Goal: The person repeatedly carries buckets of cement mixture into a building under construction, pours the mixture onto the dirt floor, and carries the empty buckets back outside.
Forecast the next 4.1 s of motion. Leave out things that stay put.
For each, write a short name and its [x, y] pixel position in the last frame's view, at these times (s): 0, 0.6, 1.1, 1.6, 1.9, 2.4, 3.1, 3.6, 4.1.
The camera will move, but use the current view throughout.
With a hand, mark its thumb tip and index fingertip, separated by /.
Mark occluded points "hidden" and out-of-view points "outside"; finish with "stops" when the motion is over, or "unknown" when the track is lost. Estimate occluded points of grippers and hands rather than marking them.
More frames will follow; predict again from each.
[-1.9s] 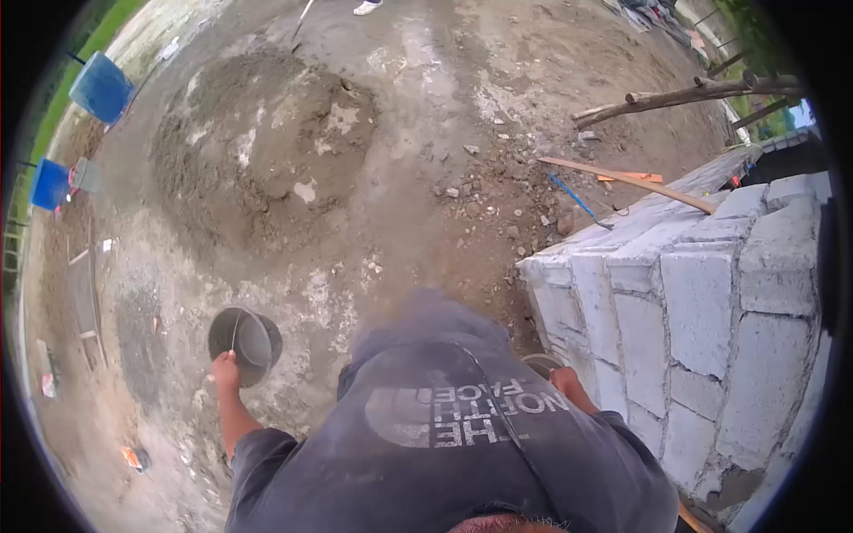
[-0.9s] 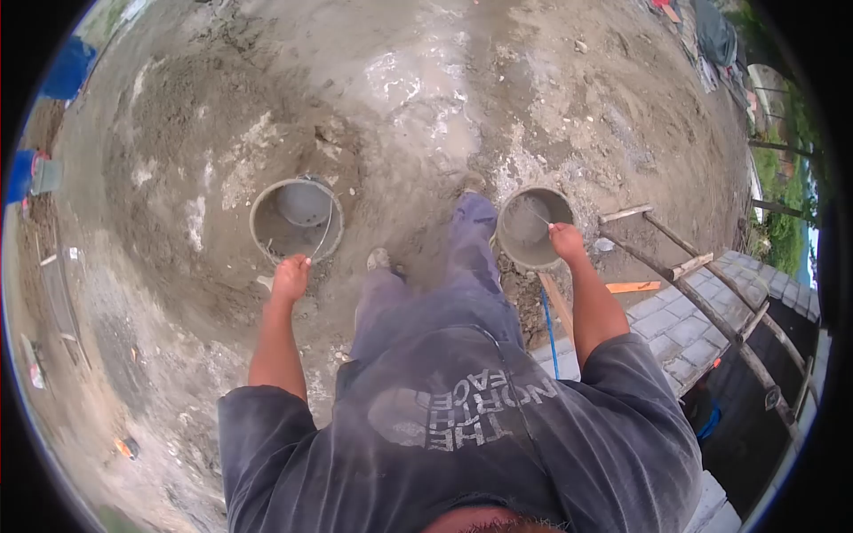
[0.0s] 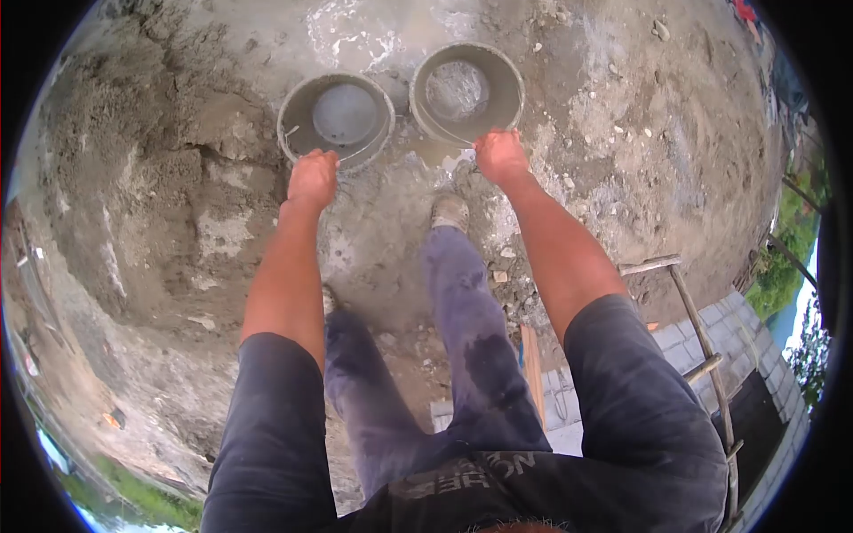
left hand: [333, 164]/[329, 166] [304, 307]/[305, 294] [243, 461]/[242, 455] outside/[271, 530] outside outside unknown
right hand: [479, 145]/[484, 145] [501, 277]/[500, 265] [474, 459]/[493, 438] [417, 508]/[427, 486] [423, 501]/[423, 482] outside [390, 524]/[396, 515] [362, 507]/[369, 500] [367, 523]/[366, 520]

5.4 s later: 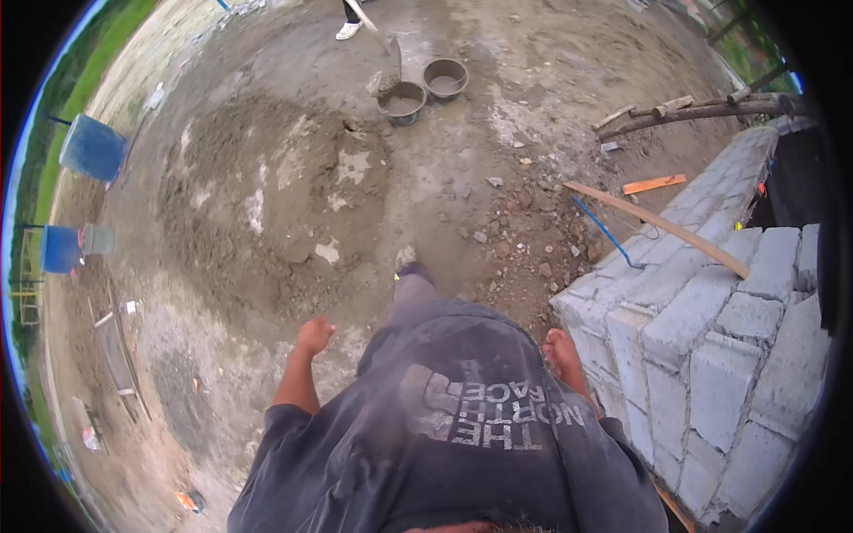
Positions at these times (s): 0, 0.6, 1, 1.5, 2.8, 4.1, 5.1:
left hand: [333, 327]/[325, 328] [340, 309]/[331, 311] [333, 314]/[321, 314] [333, 326]/[322, 327] [327, 312]/[318, 315] [269, 271]/[266, 280] [284, 287]/[280, 296]
right hand: [550, 333]/[548, 332] [553, 357]/[552, 354] [553, 350]/[550, 346] [548, 340]/[546, 336] [550, 345]/[548, 343] [506, 275]/[507, 273] [526, 297]/[524, 296]

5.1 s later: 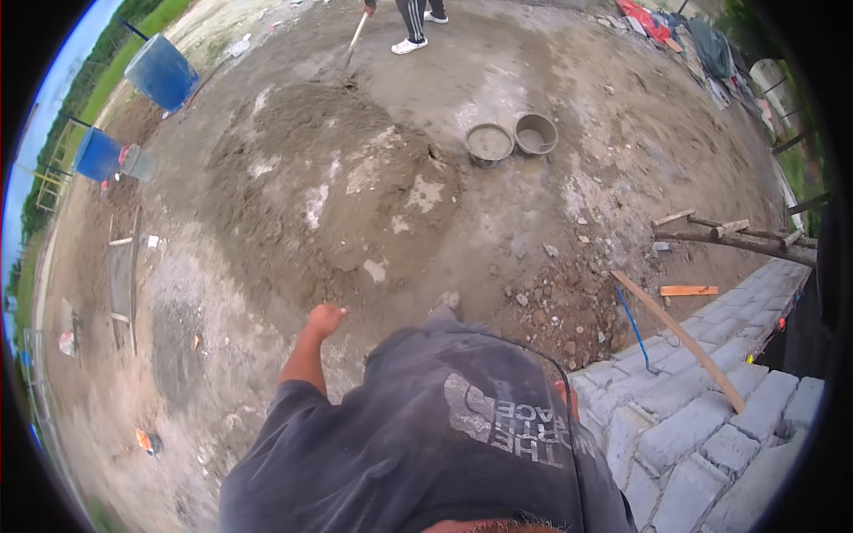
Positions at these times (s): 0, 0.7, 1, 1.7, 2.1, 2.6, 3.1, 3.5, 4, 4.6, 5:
left hand: [344, 310]/[335, 316] [341, 352]/[334, 357] [345, 325]/[336, 331] [327, 297]/[320, 304] [321, 298]/[314, 304] [341, 299]/[333, 306] [358, 297]/[347, 302] [352, 297]/[344, 301] [347, 313]/[339, 318] [339, 317]/[333, 324] [335, 301]/[327, 308]
right hand: [559, 382]/[557, 380] [578, 381]/[577, 380] [560, 376]/[561, 372] [533, 382]/[534, 380] [542, 364]/[543, 361] [539, 392]/[539, 391] [551, 397]/[550, 394] [555, 402]/[555, 399] [563, 381]/[563, 378] [558, 369]/[558, 365] [546, 377]/[548, 374]

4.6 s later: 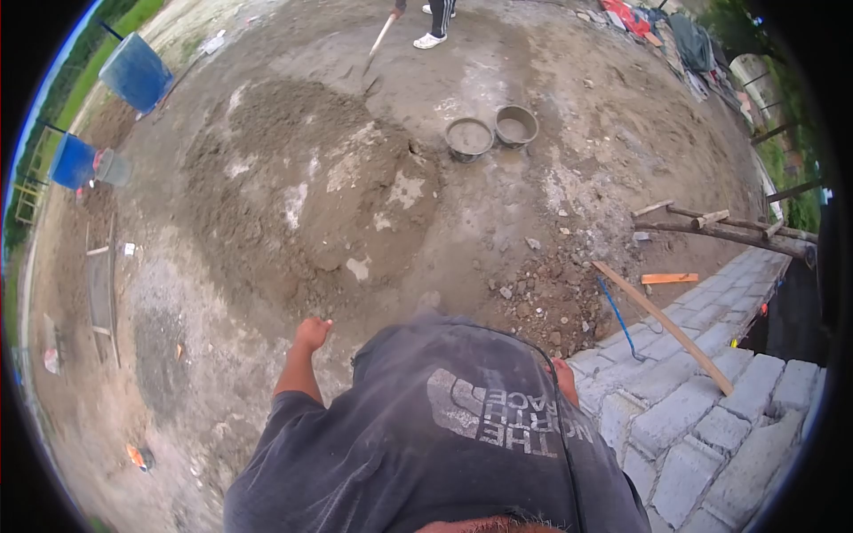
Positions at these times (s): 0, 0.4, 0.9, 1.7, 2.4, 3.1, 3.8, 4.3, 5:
left hand: [330, 322]/[324, 329] [325, 305]/[316, 313] [341, 274]/[332, 281] [346, 325]/[336, 327] [350, 364]/[340, 368] [352, 362]/[343, 366] [351, 357]/[342, 361] [363, 323]/[351, 330] [379, 201]/[369, 210]
right hand: [551, 361]/[551, 358] [541, 371]/[542, 368] [533, 396]/[533, 393] [548, 401]/[548, 396] [556, 414]/[555, 412] [547, 429]/[546, 426] [549, 427]/[548, 424] [560, 397]/[560, 394] [581, 305]/[580, 305]

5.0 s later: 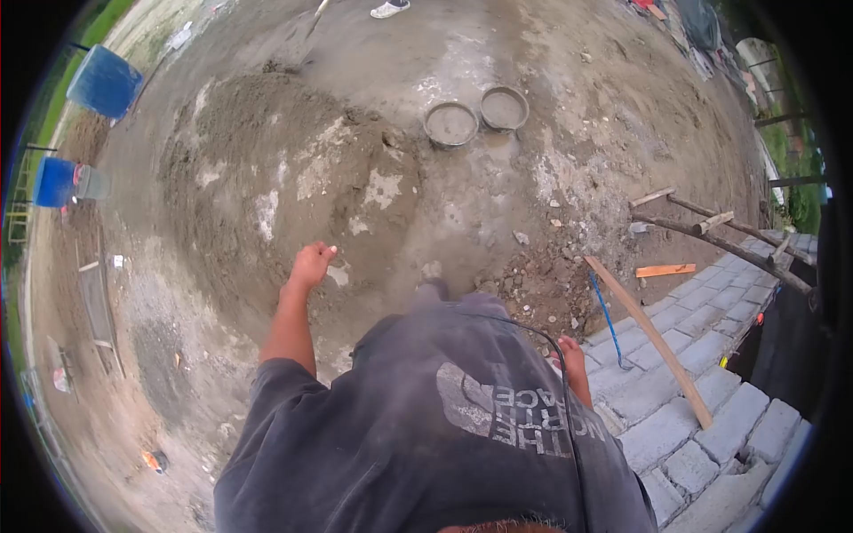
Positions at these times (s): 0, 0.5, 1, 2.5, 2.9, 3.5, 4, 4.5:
gray bucket with wire handle: [450, 125] [450, 125] [450, 125] [451, 126] [455, 120] [415, 179] [354, 219] [425, 238]
gray bucket with wire handle: [504, 109] [504, 109] [504, 109] [503, 106] [506, 107] [598, 211] [516, 393] [384, 434]
left hand: [334, 249]/[326, 255] [343, 319]/[335, 329] [376, 267]/[367, 274] [467, 137]/[464, 135] [468, 124]/[460, 125] [420, 184]/[412, 181] [351, 229]/[353, 226] [422, 271]/[419, 261]
right hand: [560, 342]/[560, 339] [575, 320]/[574, 315] [601, 261]/[600, 260] [516, 114]/[515, 113] [521, 106]/[521, 107] [596, 215]/[597, 218] [509, 401]/[511, 405] [365, 449]/[372, 445]

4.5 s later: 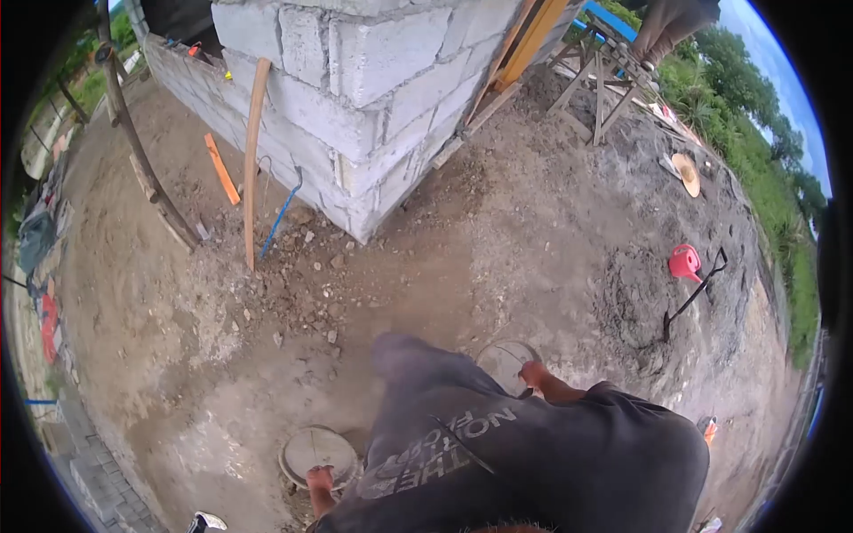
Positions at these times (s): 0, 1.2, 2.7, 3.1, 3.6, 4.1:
gray bucket with wire handle: [319, 458] [495, 166] [482, 51] [458, 43] [419, 38] [384, 14]
gray bucket with wire handle: [508, 368] [605, 287] [581, 104] [566, 74] [508, 30] outside
left hand: [334, 466]/[330, 470] [494, 179]/[487, 177] [488, 50]/[484, 50] [464, 39]/[463, 40] [426, 33]/[427, 36] [387, 9]/[390, 13]
right hand: [529, 384]/[522, 378] [617, 302]/[615, 303] [597, 103]/[601, 103] [581, 74]/[584, 73] [533, 19]/[536, 18] [460, 0]/outside

